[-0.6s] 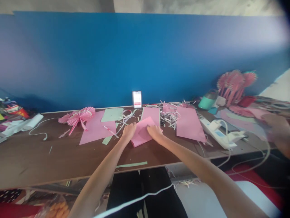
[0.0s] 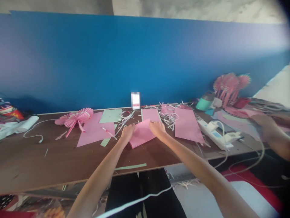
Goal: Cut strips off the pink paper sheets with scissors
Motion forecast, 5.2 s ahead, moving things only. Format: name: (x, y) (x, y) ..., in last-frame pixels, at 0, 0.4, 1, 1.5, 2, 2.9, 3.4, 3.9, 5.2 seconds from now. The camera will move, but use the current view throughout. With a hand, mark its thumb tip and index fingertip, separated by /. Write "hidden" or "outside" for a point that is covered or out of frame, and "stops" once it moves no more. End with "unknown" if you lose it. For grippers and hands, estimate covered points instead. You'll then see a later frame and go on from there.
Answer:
pink paper sheet with center fold: (142, 133) (142, 135) (138, 134) (138, 135) (138, 136) (138, 133) (141, 121) (148, 119) (146, 146)
long pale green paper strip: (131, 167) (131, 167) (131, 167) (138, 175) (119, 172) (120, 161) (120, 154) stops
left hand: (131, 129)/(133, 128) (133, 128)/(135, 124) (151, 157)/(149, 141) (137, 169)/(139, 151) (116, 154)/(113, 155) (145, 143)/(143, 135) (128, 127)/(131, 123) (134, 117)/(135, 117) (139, 133)/(137, 136)
right hand: (153, 126)/(152, 125) (148, 131)/(148, 130) (146, 130)/(148, 130) (146, 130)/(147, 130) (147, 129)/(147, 131) (148, 128)/(148, 128) (160, 120)/(158, 118) (157, 118)/(151, 120) (153, 122)/(149, 123)

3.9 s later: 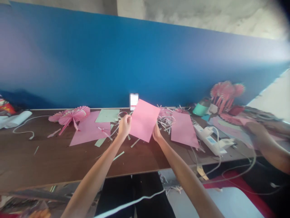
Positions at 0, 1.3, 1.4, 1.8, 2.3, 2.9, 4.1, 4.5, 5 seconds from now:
pink paper sheet with center fold: (145, 121) (141, 148) (141, 148) (140, 148) (136, 149) (137, 142) (141, 130) (140, 125) (147, 123)
left hand: (130, 118)/(132, 118) (135, 134)/(133, 138) (135, 135)/(133, 139) (134, 135)/(134, 136) (135, 133)/(134, 136) (132, 128)/(133, 131) (126, 123)/(127, 125) (124, 123)/(126, 121) (130, 126)/(131, 122)
right hand: (154, 120)/(147, 121) (150, 124)/(146, 125) (148, 128)/(145, 128) (144, 131)/(142, 132) (144, 134)/(143, 136) (149, 126)/(150, 128) (158, 119)/(155, 121) (153, 123)/(152, 124) (158, 120)/(157, 122)

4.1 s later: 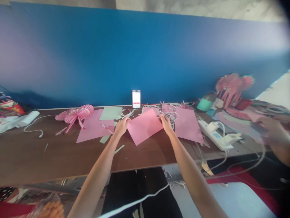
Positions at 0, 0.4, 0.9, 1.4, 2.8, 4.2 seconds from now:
pink paper sheet with center fold: (145, 127) (143, 122) (150, 119) (153, 122) (137, 113) (121, 113)
left hand: (129, 120)/(130, 122) (128, 120)/(129, 118) (133, 122)/(134, 119) (141, 129)/(140, 120) (133, 124)/(128, 119) (125, 118)/(125, 118)
right hand: (161, 115)/(158, 118) (156, 119)/(156, 120) (161, 116)/(160, 118) (164, 115)/(163, 116) (162, 123)/(157, 119) (151, 126)/(151, 119)

